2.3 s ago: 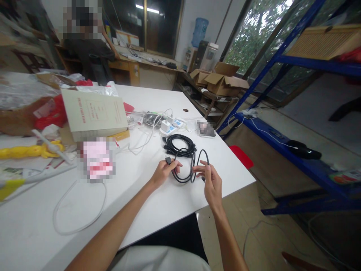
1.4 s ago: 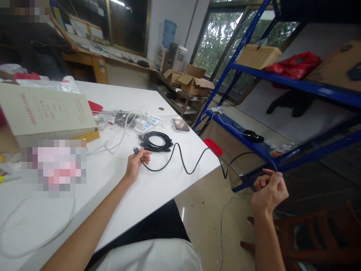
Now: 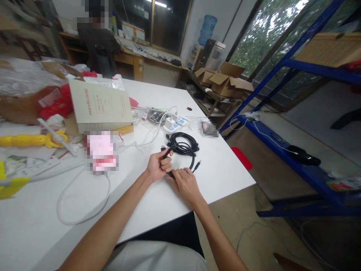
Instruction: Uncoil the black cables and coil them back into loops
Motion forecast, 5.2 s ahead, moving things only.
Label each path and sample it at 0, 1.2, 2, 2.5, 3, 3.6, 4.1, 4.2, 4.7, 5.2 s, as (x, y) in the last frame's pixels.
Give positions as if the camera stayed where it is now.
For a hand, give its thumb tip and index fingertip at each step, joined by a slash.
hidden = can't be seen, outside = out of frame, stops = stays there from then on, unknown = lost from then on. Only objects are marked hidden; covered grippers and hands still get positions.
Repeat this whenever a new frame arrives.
black cable: (180, 160) (182, 140) (194, 138) (194, 139) (196, 140) (196, 140) (195, 139) (195, 139) (210, 135) (229, 146)
left hand: (168, 149)/(170, 156) (170, 147)/(175, 150) (169, 147)/(175, 150) (170, 147)/(175, 150) (170, 147)/(175, 150) (170, 147)/(175, 150) (170, 148)/(175, 150) (170, 148)/(175, 150) (169, 147)/(174, 150) (179, 153)/(181, 154)
right hand: (168, 177)/(171, 176) (176, 153)/(181, 148) (186, 148)/(195, 150) (197, 139)/(198, 140) (214, 136)/(207, 140) (211, 136)/(205, 140) (191, 141)/(193, 143) (191, 141)/(193, 144) (216, 135)/(211, 141) (246, 150)/(233, 159)

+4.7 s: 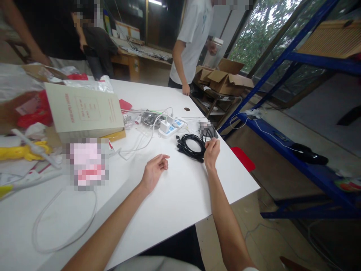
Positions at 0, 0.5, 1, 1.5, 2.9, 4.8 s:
black cable: (208, 139) (229, 155) (206, 177) (219, 181) (157, 168) (154, 182)
left hand: (163, 156)/(169, 158) (174, 161)/(177, 162) (176, 166)/(178, 166) (167, 158)/(170, 158) (153, 157)/(154, 160) unknown
right hand: (215, 139)/(210, 145) (250, 160)/(234, 169) (221, 188)/(214, 200) (244, 189)/(231, 188) (154, 185)/(159, 182) unknown

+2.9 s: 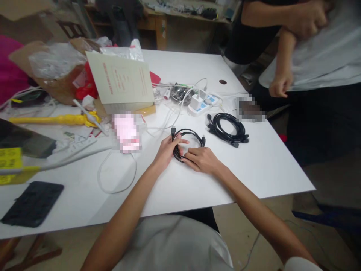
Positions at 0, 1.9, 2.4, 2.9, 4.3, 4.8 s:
black cable: (188, 145) (184, 158) stops
black cable: (227, 126) hidden hidden (199, 135) (188, 125) (202, 158)

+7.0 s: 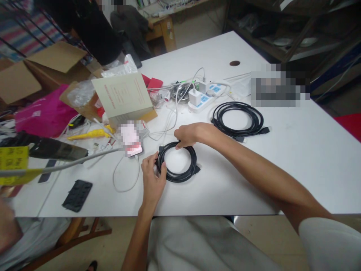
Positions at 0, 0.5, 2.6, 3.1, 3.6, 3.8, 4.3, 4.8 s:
black cable: (238, 119) hidden (234, 121) (230, 129) (266, 132) (259, 125) (266, 116) (208, 121)
left hand: (164, 163)/(159, 152) (169, 169)/(169, 164) (234, 178)/(225, 148) (230, 222)/(238, 222) (218, 268)/(224, 270) (217, 218)/(219, 208) (226, 183)/(226, 176) (203, 144)/(207, 139)

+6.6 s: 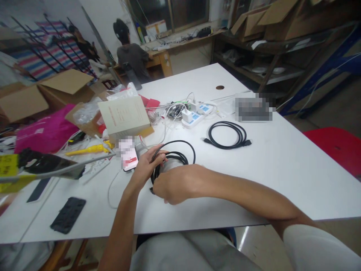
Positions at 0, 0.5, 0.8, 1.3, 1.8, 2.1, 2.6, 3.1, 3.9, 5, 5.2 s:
black cable: (174, 160) (172, 167) (173, 166) (174, 167) (185, 156) (189, 158) stops
black cable: (227, 135) (227, 135) (227, 135) (227, 135) (227, 135) (227, 135) (229, 129) (231, 126) (180, 171) (214, 180) (195, 188)
left hand: (167, 155)/(165, 146) (168, 157)/(170, 153) (168, 161)/(168, 150) (168, 158)/(167, 149) (176, 163)/(174, 147) (172, 161)/(173, 148) (185, 183)/(185, 161) (186, 179)/(185, 162) (176, 184)/(180, 171) unknown

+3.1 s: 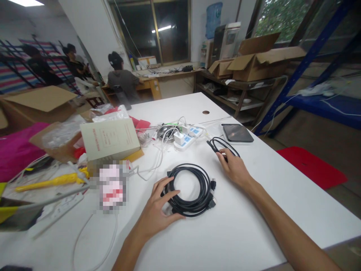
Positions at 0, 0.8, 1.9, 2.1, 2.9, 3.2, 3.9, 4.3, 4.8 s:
black cable: (224, 151) (182, 206) (217, 211) (200, 223) (161, 236) (179, 203) (187, 185) stops
left hand: (183, 214)/(181, 193) (177, 230)/(180, 207) unknown
right hand: (217, 154)/(218, 154) (185, 247)/(177, 214) outside outside/(318, 248) outside (172, 245)/(189, 239) (186, 209)/(197, 199) (188, 209)/(197, 199) (187, 213)/(193, 200)

